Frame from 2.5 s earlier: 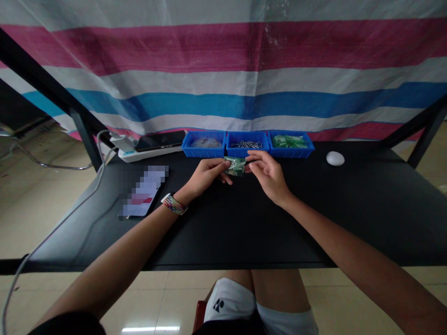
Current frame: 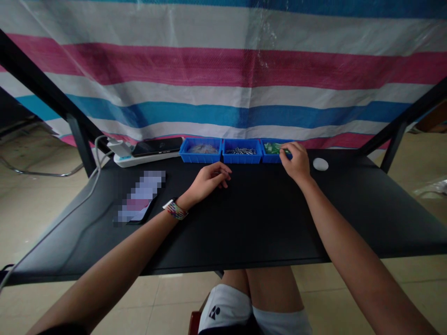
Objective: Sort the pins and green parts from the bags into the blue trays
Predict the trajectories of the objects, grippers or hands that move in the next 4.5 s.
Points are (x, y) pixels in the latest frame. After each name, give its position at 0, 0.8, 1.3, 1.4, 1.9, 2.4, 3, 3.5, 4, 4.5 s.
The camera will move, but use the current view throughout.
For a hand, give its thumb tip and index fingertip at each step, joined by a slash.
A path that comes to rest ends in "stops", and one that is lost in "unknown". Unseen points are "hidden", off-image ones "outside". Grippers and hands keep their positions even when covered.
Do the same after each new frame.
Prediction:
blue plastic tray: (276, 152) (276, 152) (280, 151) (280, 153) (284, 169) (273, 183) (260, 190) (265, 181) (272, 172) (293, 161)
bunch of green parts bags: (273, 148) (273, 148) (278, 147) (278, 148) (284, 166) (273, 179) (263, 182) (252, 190) (255, 191) (259, 190)
left hand: (229, 175)/(231, 173) (228, 176)/(229, 174) (226, 177)/(229, 174) (226, 177)/(229, 174) (227, 179)/(231, 176) (238, 192)/(245, 169) (238, 195)/(242, 169) (245, 199)/(242, 163) (247, 209)/(252, 174) unknown
right hand: (282, 151)/(279, 151) (282, 151)/(280, 155) (294, 148)/(294, 152) (293, 149)/(293, 154) (303, 173)/(300, 174) (273, 201)/(300, 175) (278, 194)/(285, 169) (286, 192)/(272, 180) (291, 191)/(277, 183) (307, 174)/(308, 150)

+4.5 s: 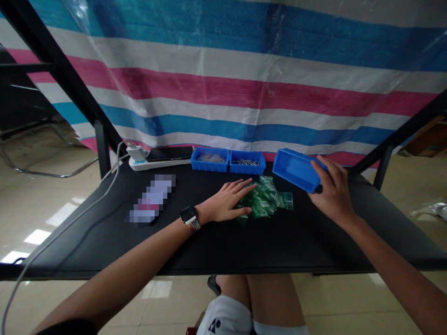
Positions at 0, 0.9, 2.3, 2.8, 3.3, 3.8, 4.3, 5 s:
blue plastic tray: (298, 170) (283, 164) stops
blue plastic tray: (247, 163) (247, 163) (247, 163) (246, 162) (246, 164) (256, 162) (307, 181) (307, 193)
bunch of metal pins: (247, 162) (247, 162) (247, 162) (245, 162) (245, 165) (256, 163) (309, 184) (305, 195)
right hand: (307, 186)/(307, 164) (289, 173)/(287, 154) (287, 173)/(287, 148) (249, 171)/(244, 149) (249, 173)/(245, 153) (260, 173)/(256, 149) (310, 192)/(308, 166) (313, 195)/(315, 175)

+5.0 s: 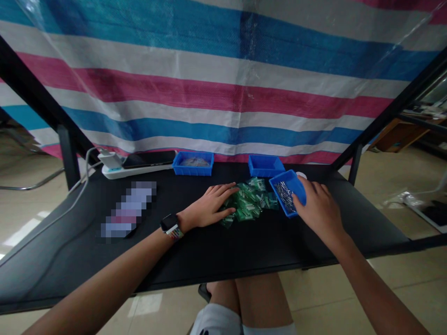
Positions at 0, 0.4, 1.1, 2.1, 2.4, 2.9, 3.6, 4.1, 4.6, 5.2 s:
blue plastic tray: (288, 193) (296, 202) (287, 192) (303, 178) (289, 150) (235, 148) (232, 163) stops
bunch of metal pins: (286, 195) (291, 205) (282, 197) (282, 206) stops
left hand: (235, 211)/(242, 191) (235, 212)/(240, 191) (236, 213)/(241, 191) (236, 212)/(241, 191) (236, 213)/(241, 191) (236, 214)/(240, 191) (236, 214)/(240, 192) (236, 215)/(240, 191) (236, 214)/(240, 192) (240, 195)/(244, 176)
right hand: (294, 195)/(295, 175) (306, 197)/(301, 187) (293, 186)/(289, 174) (310, 170)/(304, 160) (299, 143)/(292, 132) (235, 144)/(232, 139) (231, 157)/(226, 153) (234, 156)/(227, 154) (239, 155)/(234, 152) (256, 171)/(254, 167)

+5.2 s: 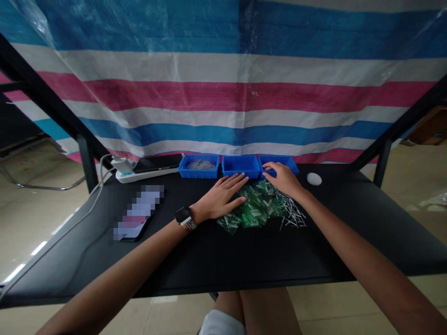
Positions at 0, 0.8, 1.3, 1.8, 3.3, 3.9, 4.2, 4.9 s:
blue plastic tray: (199, 167) (199, 167) (199, 167) (199, 167) (325, 213) (290, 188) (301, 181) (237, 179)
bunch of clear plastic bags: (200, 165) (200, 165) (200, 165) (200, 165) hidden (277, 206) stops
left hand: (246, 200)/(250, 179) (244, 202)/(246, 179) (244, 201)/(247, 180) (226, 185)/(229, 179) (332, 204)/(331, 208) (281, 224)/(278, 194) (282, 227)/(280, 201) (216, 170)/(218, 162)
right hand: (264, 173)/(261, 169) (262, 172)/(260, 168) (261, 173)/(259, 168) (266, 171)/(266, 165) (329, 214)/(307, 197) (289, 186)/(289, 170) (300, 179)/(297, 164) (293, 181)/(270, 191)

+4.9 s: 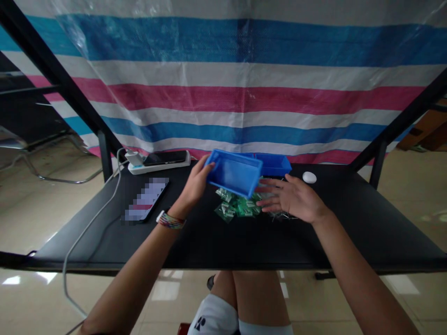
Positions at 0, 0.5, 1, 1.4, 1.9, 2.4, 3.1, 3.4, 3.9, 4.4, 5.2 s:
blue plastic tray: (234, 173) (193, 163) (201, 162) (206, 162) stops
bunch of green parts bags: (237, 205) (237, 205) (237, 205) (237, 205) (237, 205) (237, 205) (237, 205) (237, 205) (237, 205) (243, 197) (237, 197)
bunch of metal pins: (283, 216) (283, 216) (283, 216) (283, 216) (283, 216) (283, 216) (283, 216) (283, 216) (283, 216) (281, 210) (279, 205)
bunch of clear plastic bags: (272, 200) (271, 199) (271, 199) (271, 199) (271, 199) (271, 199) (271, 199) (271, 199) (271, 199) (269, 198) (254, 189)
left hand: (214, 163)/(217, 158) (179, 157)/(178, 157) (187, 155)/(185, 155) (193, 155)/(191, 158) (210, 159)/(203, 153) (228, 171)/(228, 160) (230, 168)/(228, 159) (229, 169)/(228, 160) (229, 168)/(226, 156) (240, 193)/(247, 177) (267, 225)/(265, 194)
right hand: (282, 175)/(261, 184) (304, 174)/(292, 175) (286, 167)/(284, 162) (285, 165)/(282, 163) (284, 165)/(283, 159) (279, 170)/(278, 164) (280, 169)/(276, 167) (280, 170)/(278, 169) (280, 171)/(278, 164) (273, 189)/(273, 172) (257, 197)/(252, 180)

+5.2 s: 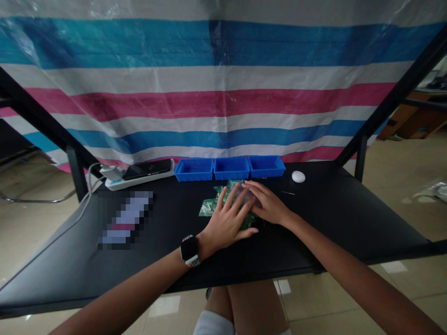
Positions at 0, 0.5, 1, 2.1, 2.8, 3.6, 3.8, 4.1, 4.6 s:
bunch of green parts bags: (225, 208) (236, 221) (235, 224) (237, 226) (234, 218) (233, 231) (232, 238) (236, 242) (236, 226)
bunch of metal pins: (270, 210) (267, 207) (267, 207) (260, 202) (231, 190) (239, 190) (228, 189) (222, 189) (219, 193)
bunch of clear plastic bags: (244, 195) (257, 203) (256, 203) (245, 201) (216, 201) (238, 210) (240, 215) (245, 214) (225, 211)
left hand: (259, 234)/(255, 200) (254, 201)/(259, 189) (253, 197)/(253, 189) (229, 245)/(230, 198) (258, 231)/(251, 209) (231, 222)/(236, 198) (241, 235)/(244, 202) (248, 224)/(246, 201) (245, 284)/(262, 257)
right hand: (247, 204)/(241, 186) (267, 185)/(259, 179) (279, 188)/(277, 191) (259, 190)/(255, 191) (239, 181)/(234, 184) (261, 212)/(253, 195) (254, 207)/(242, 195) (254, 204)/(242, 188) (263, 185)/(251, 182)

